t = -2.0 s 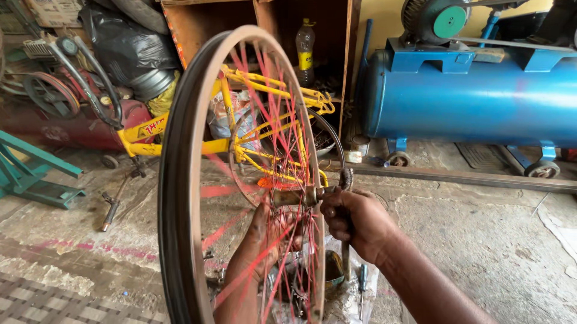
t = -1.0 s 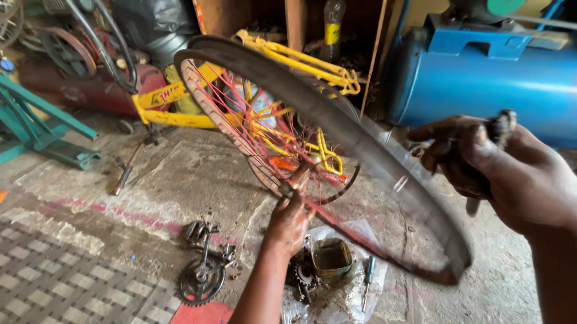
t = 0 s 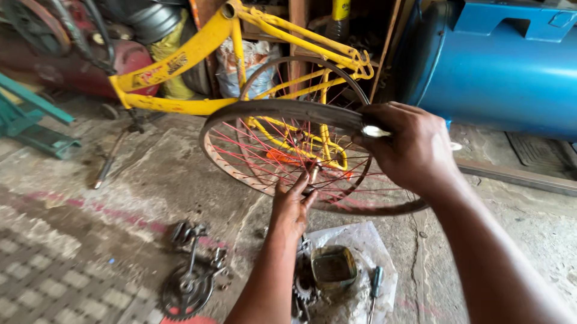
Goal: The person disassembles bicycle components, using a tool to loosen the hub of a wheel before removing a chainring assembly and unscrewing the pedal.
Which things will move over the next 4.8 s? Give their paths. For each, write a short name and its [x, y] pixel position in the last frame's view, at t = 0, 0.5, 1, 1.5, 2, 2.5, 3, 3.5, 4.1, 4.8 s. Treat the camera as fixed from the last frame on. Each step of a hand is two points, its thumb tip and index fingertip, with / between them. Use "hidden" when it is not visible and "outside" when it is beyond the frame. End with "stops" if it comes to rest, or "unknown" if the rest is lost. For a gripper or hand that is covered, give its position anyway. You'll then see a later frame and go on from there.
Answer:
bicycle wheel with red spokes: [316, 159] [302, 150] [302, 140] stops
greasy toothbrush: [383, 132] [391, 114] [374, 145] [319, 197] [340, 262] [338, 264] [370, 238] [369, 212] [365, 182] [352, 184]
chainring with crank arm: [187, 288] [187, 288] [187, 288] [187, 288] [198, 285] [202, 286] [200, 260] [292, 223] [345, 259] [373, 245]
left hand: [306, 179]/[285, 175] [296, 169]/[276, 164] [287, 163]/[276, 161] [217, 230]/[209, 231] [207, 276]/[187, 263] [199, 275]/[196, 282] [210, 244]/[201, 246] [277, 169]/[292, 165] [273, 157]/[314, 160] [293, 157]/[333, 163]
right hand: [358, 140]/[365, 119] [376, 110]/[375, 107] [357, 147]/[362, 143] [323, 210]/[324, 204] [344, 267]/[344, 265] [341, 266]/[342, 265] [351, 240]/[350, 241] [384, 220]/[378, 212] [376, 198]/[374, 179] [363, 203]/[354, 187]

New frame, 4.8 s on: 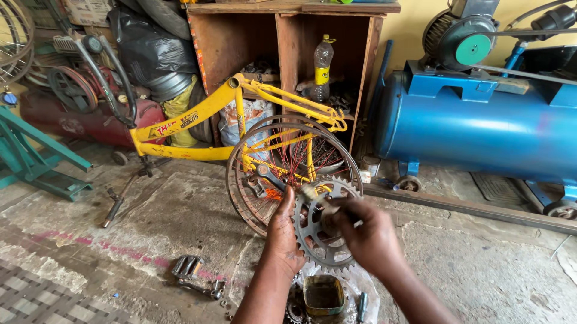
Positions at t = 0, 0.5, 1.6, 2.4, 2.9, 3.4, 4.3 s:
greasy toothbrush: [328, 205] [317, 216] [324, 213] [341, 199] [365, 183] [345, 199] [348, 204]
chainring with crank arm: [330, 222] [319, 222] [307, 212] [326, 204] [342, 201] [327, 196] [306, 192]
left hand: [287, 186]/[315, 191] [277, 182]/[310, 190] [261, 176]/[292, 176] [279, 178]/[300, 179] [288, 178]/[315, 181] [277, 176]/[296, 172] [259, 177]/[283, 172]
right hand: [337, 218]/[330, 208] [325, 226]/[320, 218] [332, 222]/[322, 212] [350, 208]/[340, 200] [371, 195]/[365, 186] [356, 207]/[345, 202] [354, 211]/[347, 203]

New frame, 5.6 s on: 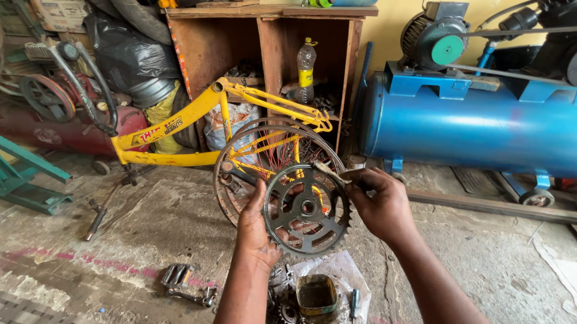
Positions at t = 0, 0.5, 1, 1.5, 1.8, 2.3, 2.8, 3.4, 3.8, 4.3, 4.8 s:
greasy toothbrush: [343, 181] [350, 188] [337, 196] [328, 194] [328, 195] [323, 210] [328, 207] [314, 216] [336, 199] [308, 209] [336, 208]
chainring with crank arm: [307, 208] [291, 193] [269, 182] [280, 187] [280, 188] [274, 186] [265, 181] [265, 184] [270, 185] [284, 188] [301, 202]
left hand: [256, 180]/[281, 180] [241, 178]/[264, 174] [215, 184]/[238, 173] [227, 186]/[252, 176] [228, 186]/[253, 175] [220, 184]/[248, 175] [210, 184]/[237, 172] [205, 190]/[238, 173] [208, 187]/[237, 174] [223, 182]/[256, 171] [286, 183]/[291, 175]
right hand: [352, 189]/[345, 177] [353, 195]/[349, 193] [344, 206]/[336, 201] [335, 203]/[332, 196] [336, 205]/[330, 199] [325, 220]/[320, 210] [336, 216]/[330, 206] [324, 226]/[319, 218] [344, 210]/[340, 201] [319, 218]/[314, 210] [308, 218]/[314, 219]

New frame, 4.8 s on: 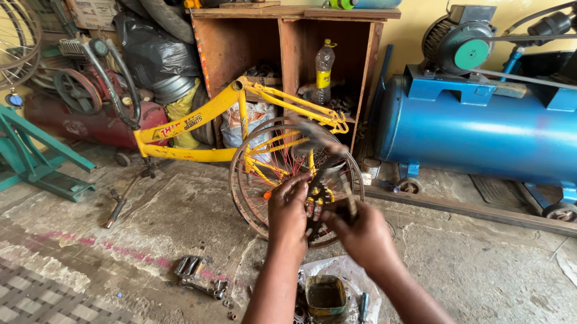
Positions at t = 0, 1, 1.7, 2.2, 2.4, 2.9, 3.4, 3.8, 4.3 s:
greasy toothbrush: [352, 207] [395, 207] [334, 195] [309, 216] [312, 246] [354, 242] [338, 217] [308, 248] [306, 232]
chainring with crank arm: [317, 200] [325, 216] [316, 231] [323, 218] [312, 204] [288, 200] [294, 199] [298, 202] [302, 202]
left hand: [303, 181]/[308, 173] [260, 202]/[301, 197] [263, 213]/[302, 198] [262, 196]/[303, 196] [245, 196]/[286, 185] [221, 196]/[258, 177] [230, 200]/[267, 179] [234, 199]/[273, 176] [240, 196]/[284, 177]
right hand: [324, 216]/[329, 218] [374, 204]/[365, 204] [341, 213]/[330, 196] [326, 232]/[311, 221] [326, 260]/[312, 246] [360, 251]/[349, 246] [351, 235]/[339, 218] [321, 263]/[304, 252] [316, 247]/[303, 226]

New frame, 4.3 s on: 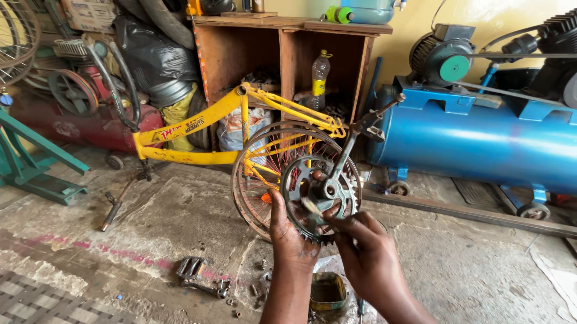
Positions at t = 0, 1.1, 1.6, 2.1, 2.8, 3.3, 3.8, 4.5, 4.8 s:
greasy toothbrush: [328, 220] [329, 172] [339, 168] [340, 185] [331, 213] [372, 164] [343, 198] [347, 185] [356, 203]
chainring with crank arm: [322, 195] [316, 192] [321, 197] [322, 194] [309, 197] [316, 203] [310, 196] [301, 194] [296, 194]
left hand: [268, 189]/[304, 174] [294, 192]/[305, 173] [304, 195]/[315, 175] [307, 196]/[308, 171] [260, 187]/[290, 178] [261, 194]/[291, 179] [258, 196]/[287, 179] [242, 199]/[273, 175] [238, 199]/[270, 176]
right hand: [337, 232]/[326, 215] [332, 187]/[331, 172] [345, 178]/[341, 166] [350, 200]/[342, 186] [342, 223]/[328, 213] [378, 174]/[370, 167] [354, 217]/[343, 205] [356, 198]/[346, 188] [363, 214]/[354, 205]

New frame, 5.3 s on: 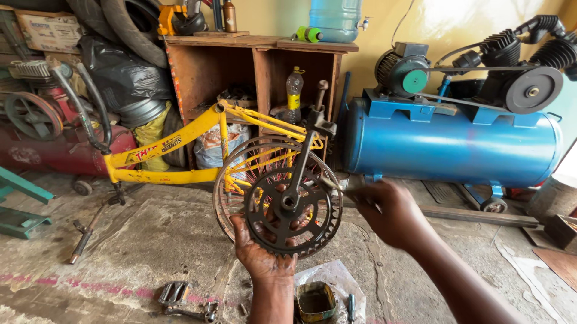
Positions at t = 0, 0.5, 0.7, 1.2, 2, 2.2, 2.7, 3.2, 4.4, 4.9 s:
greasy toothbrush: [348, 193] [340, 199] [349, 207] [338, 196] [365, 153] [363, 158] [356, 177] [352, 209] [386, 170] [394, 183]
chainring with crank arm: [288, 210] [280, 203] [280, 199] [309, 205] [320, 207] [317, 201] [299, 197] [302, 218] [312, 262] [311, 268]
left hand: [230, 215]/[264, 195] [225, 212]/[253, 189] [236, 207]/[253, 186] [318, 221]/[309, 177] [329, 227]/[324, 177] [328, 222]/[319, 175] [305, 207]/[294, 177] [268, 217]/[272, 206] [314, 229]/[319, 230] [291, 215]/[311, 220]
right hand: [356, 202]/[348, 194] [348, 211]/[338, 201] [357, 219]/[350, 198] [345, 201]/[334, 199] [369, 161]/[364, 153] [370, 166]/[364, 155] [355, 179]/[353, 165] [339, 208]/[333, 208] [350, 192]/[343, 194] [350, 195]/[340, 190]

